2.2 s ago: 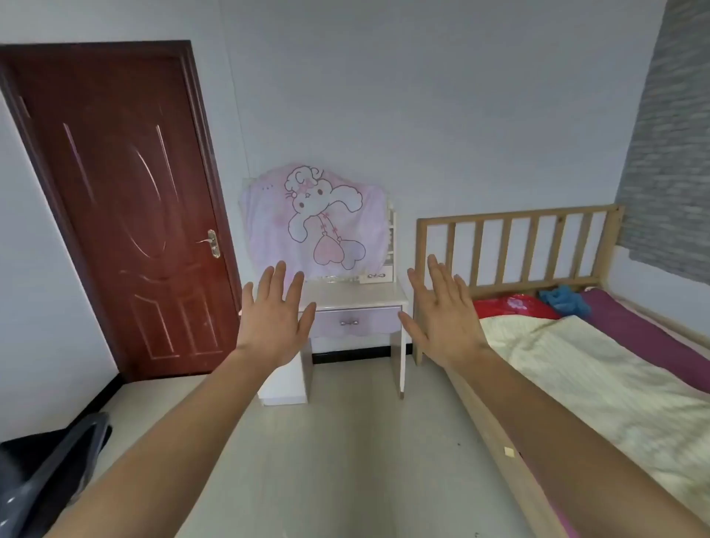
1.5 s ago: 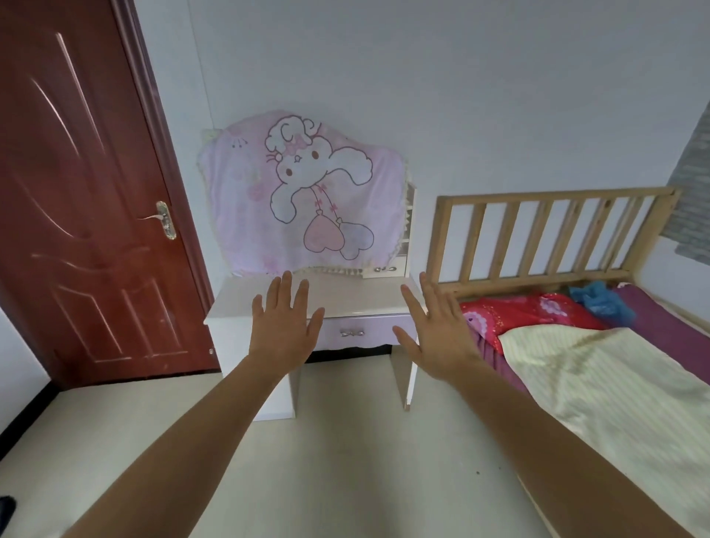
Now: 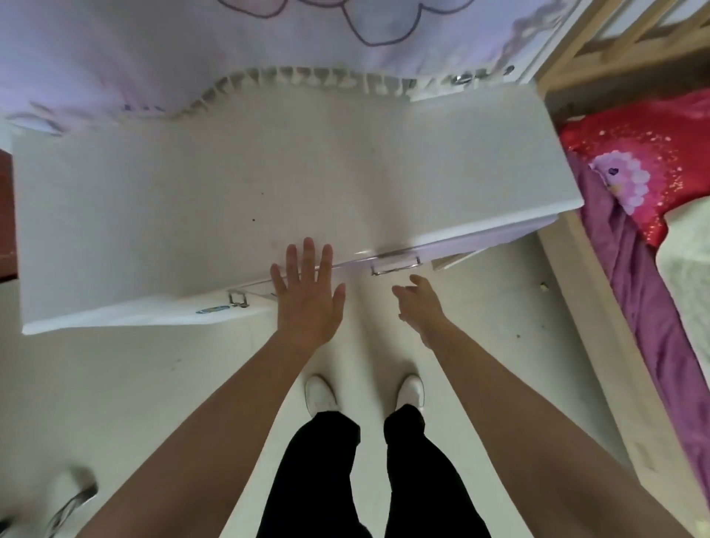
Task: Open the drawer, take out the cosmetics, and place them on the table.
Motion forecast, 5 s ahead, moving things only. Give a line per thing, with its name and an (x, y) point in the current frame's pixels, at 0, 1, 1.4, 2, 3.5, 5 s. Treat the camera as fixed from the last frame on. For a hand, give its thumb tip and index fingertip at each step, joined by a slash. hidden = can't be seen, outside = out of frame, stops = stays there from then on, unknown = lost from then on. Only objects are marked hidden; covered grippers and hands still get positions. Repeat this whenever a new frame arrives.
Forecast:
lilac-fronted wooden drawer: (399, 255) (405, 262) (407, 271) (412, 286) (427, 282) (427, 282)
dark nine-pan eyeshadow palette: hidden hidden (315, 288) (315, 288) (327, 309) (230, 239)
slim brown makeup bottle with black cap: hidden hidden (380, 313) (380, 313) (380, 313) (323, 202)
beige foundation bottle with black cap: hidden (407, 266) (407, 266) (407, 266) (407, 266) (361, 191)
left hand: (341, 285)/(324, 250) (351, 287)/(322, 257) (346, 312)/(336, 303) (355, 341)/(345, 335) (322, 320)/(312, 304) (248, 266)/(198, 220)
right hand: (393, 289)/(409, 279) (405, 286)/(401, 285) (410, 302)/(405, 300) (415, 329)/(409, 327) (414, 293)/(443, 259) (335, 226)/(348, 230)

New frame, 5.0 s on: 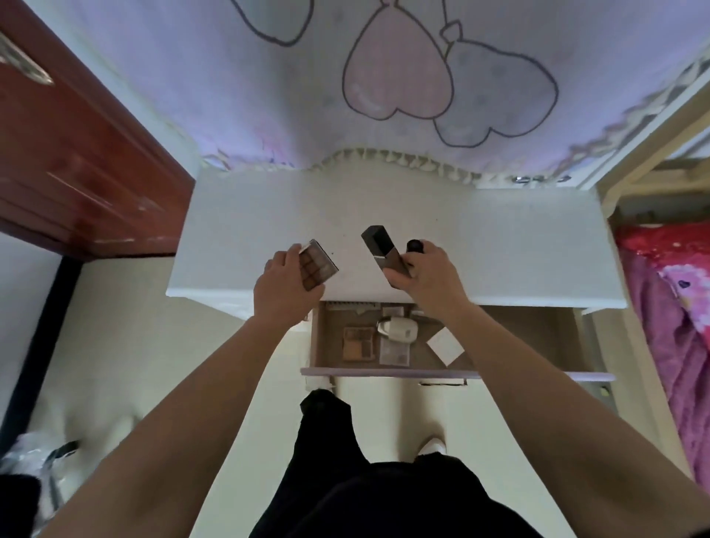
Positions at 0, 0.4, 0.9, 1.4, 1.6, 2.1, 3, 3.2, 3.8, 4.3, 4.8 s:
dark nine-pan eyeshadow palette: (315, 264) (255, 213) (258, 197) stops
slim brown makeup bottle with black cap: (385, 253) (305, 200) (290, 190) (278, 189) stops
beige foundation bottle with black cap: (415, 251) (330, 195) (313, 192) (300, 189) (295, 196) stops
peach contour palette: (358, 343) (358, 343) (358, 343) (358, 343) (358, 343) (358, 343) (365, 343) (365, 345) (355, 337) (276, 264) (249, 226)
white oval bottle: (398, 328) (398, 328) (398, 328) (398, 328) (398, 328) (398, 328) (397, 329) (396, 333) (409, 325) (338, 263) (290, 229)
left hand: (322, 285)/(299, 247) (258, 230)/(242, 207) (256, 211)/(254, 184) (263, 206)/(259, 172) (259, 205)/(252, 170) (293, 242)/(288, 227) (364, 355)/(358, 326) (362, 354)/(359, 326) (351, 334)/(349, 325) (265, 258)/(260, 255) (234, 207)/(231, 214)
right hand: (389, 271)/(399, 277) (307, 211)/(322, 220) (285, 191)/(306, 195) (294, 188)/(299, 172) (299, 180)/(304, 166) (374, 242)/(367, 238) (398, 335)/(413, 331) (399, 341)/(410, 332) (406, 329)/(415, 322) (333, 264)/(348, 265) (292, 227)/(307, 229)

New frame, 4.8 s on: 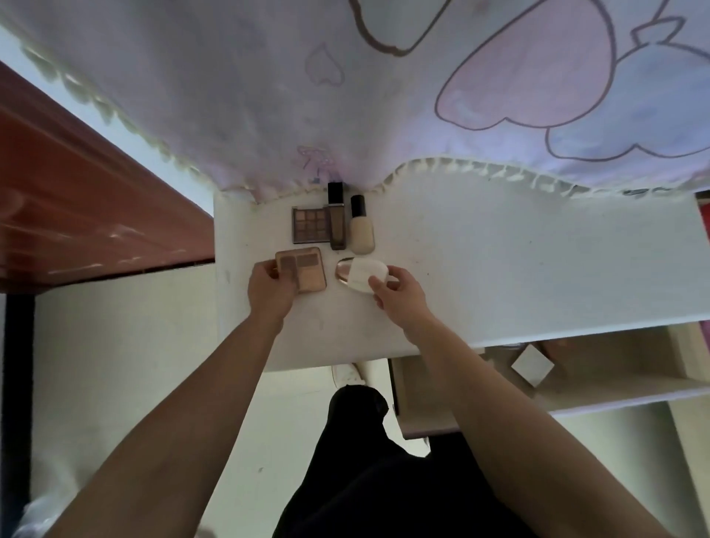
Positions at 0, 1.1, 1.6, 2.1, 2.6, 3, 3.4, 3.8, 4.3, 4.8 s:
clear square eyeshadow palette: (476, 381) (476, 381) (484, 375) (477, 378) (469, 378) (456, 377) (464, 379) (436, 363) (328, 324) (316, 312)
white square mirrored compact: (532, 365) (532, 365) (523, 359) (509, 367) (506, 370) (492, 368) (500, 366) (486, 349) (387, 315) (352, 304)
rounded pink compact: (555, 348) (555, 348) (555, 348) (560, 340) (532, 357) (511, 367) (525, 367) (519, 358) (401, 318) (368, 303)
left hand: (290, 258)/(279, 262) (478, 365)/(476, 358) (501, 376)/(453, 362) (492, 376)/(444, 357) (479, 377)/(454, 364) (458, 375)/(443, 369) (463, 377)/(454, 370) (425, 349)/(421, 346) (320, 326)/(310, 312) (302, 301)/(293, 297)
right hand: (372, 277)/(382, 271) (546, 378)/(537, 382) (539, 378)/(544, 369) (536, 360)/(555, 349) (522, 369)/(546, 345) (502, 378)/(514, 357) (508, 377)/(533, 359) (500, 375)/(523, 340) (391, 340)/(405, 295) (353, 313)/(395, 276)

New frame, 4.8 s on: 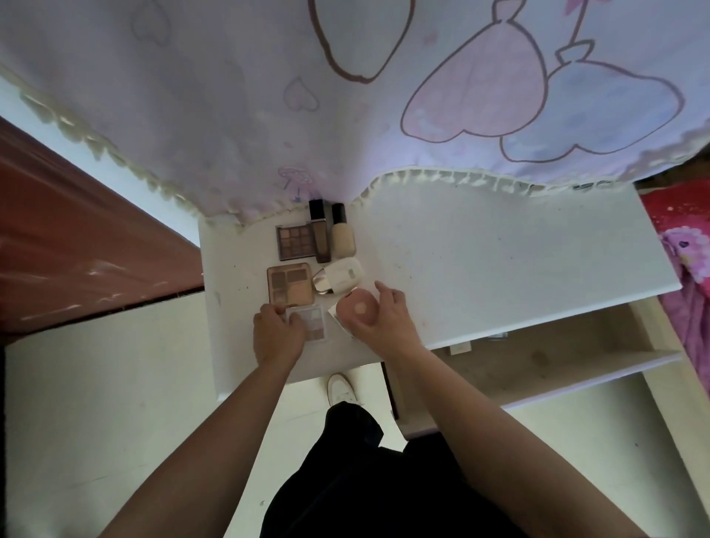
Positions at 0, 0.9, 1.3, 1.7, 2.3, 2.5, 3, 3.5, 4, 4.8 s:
false eyelash tray: hidden hidden (452, 359) (452, 359) (452, 359) (452, 359) (440, 355) (453, 375) (460, 386) (242, 332)
round clear powder jar: (492, 332) (492, 332) (492, 332) (492, 332) (492, 332) (493, 354) (470, 385) (472, 405) (508, 370) (400, 288)
small square case with printed label: (459, 347) (459, 347) (459, 347) (459, 347) (459, 347) (459, 347) (469, 369) (479, 391) (459, 358) (422, 294)
left hand: (293, 315)/(284, 312) (512, 420)/(482, 384) (473, 412)/(476, 401) (481, 447)/(486, 432) (506, 454)/(470, 418) (458, 398)/(431, 380) (421, 377)/(408, 335) (455, 403)/(419, 359) (464, 412)/(415, 365) (250, 340)/(217, 361)
right hand: (344, 320)/(379, 281) (544, 390)/(544, 393) (528, 392)/(548, 396) (532, 417)/(557, 428) (514, 386)/(518, 348) (498, 365)/(499, 347) (469, 393)/(464, 355) (470, 410)/(477, 384) (507, 370)/(517, 367) (399, 288)/(413, 292)

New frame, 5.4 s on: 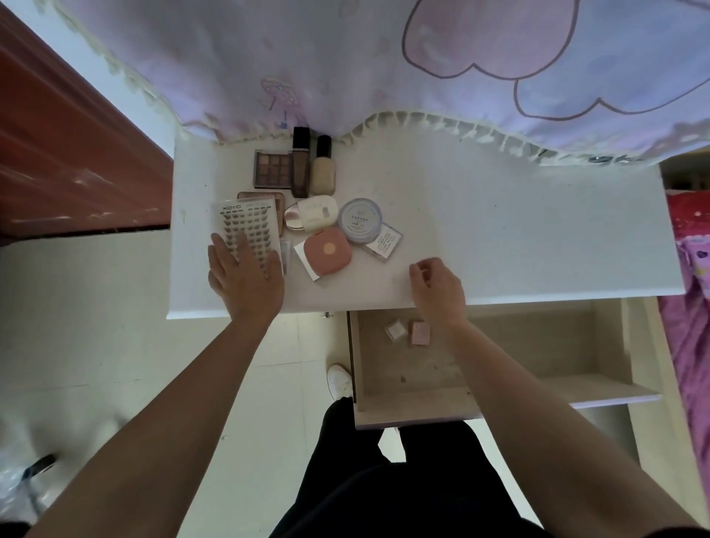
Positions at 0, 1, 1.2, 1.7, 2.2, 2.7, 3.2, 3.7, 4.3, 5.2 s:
lilac-fronted wooden drawer: (499, 361) (499, 361) (499, 361) (499, 361) (499, 361) (499, 361) (499, 361) (511, 354) (504, 345) (509, 356)
small pink square blush: (419, 333) (457, 347) (455, 349) (444, 303) (387, 262) (375, 258) stops
tiny translucent square case: (396, 331) (402, 332) (405, 340) (361, 301) (285, 241) (291, 241) (297, 240) stops
left hand: (274, 254)/(241, 237) (407, 339)/(393, 317) (413, 351)/(397, 332) (376, 314)/(353, 287) (296, 242)/(275, 230) (329, 256)/(311, 239) (458, 396)/(443, 369) (458, 419)/(461, 407) (433, 404)/(442, 390) (458, 414)/(453, 408)
right hand: (414, 265)/(416, 267) (451, 358)/(464, 340) (447, 362)/(467, 343) (437, 323)/(448, 290) (385, 268)/(397, 246) (418, 303)/(436, 272) (530, 411)/(538, 393) (545, 410)/(547, 408) (553, 388)/(540, 390) (565, 407)/(559, 415)

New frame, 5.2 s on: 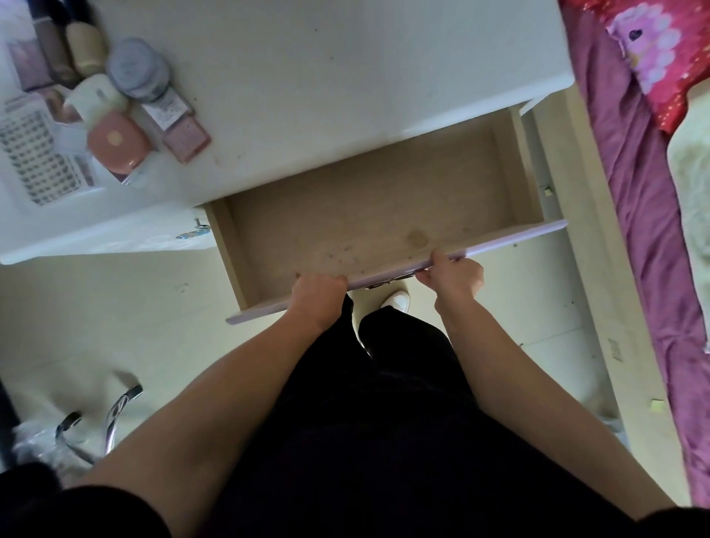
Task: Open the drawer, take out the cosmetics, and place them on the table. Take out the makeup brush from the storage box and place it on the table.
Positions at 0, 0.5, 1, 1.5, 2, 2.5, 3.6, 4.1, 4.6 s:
lilac-fronted wooden drawer: (383, 216) (385, 213) (387, 213) (374, 201) (374, 195) (357, 159) (425, 158) (425, 158) hidden
left hand: (337, 288)/(338, 284) (346, 283)/(342, 277) (343, 284)/(345, 277) (322, 262)/(323, 254) (341, 239)/(304, 167) (303, 178)/(272, 106) unknown
right hand: (441, 253)/(437, 262) (446, 243)/(443, 251) (446, 248)/(438, 253) (424, 231)/(421, 238) (440, 195)/(426, 212) (401, 98)/(393, 141) unknown

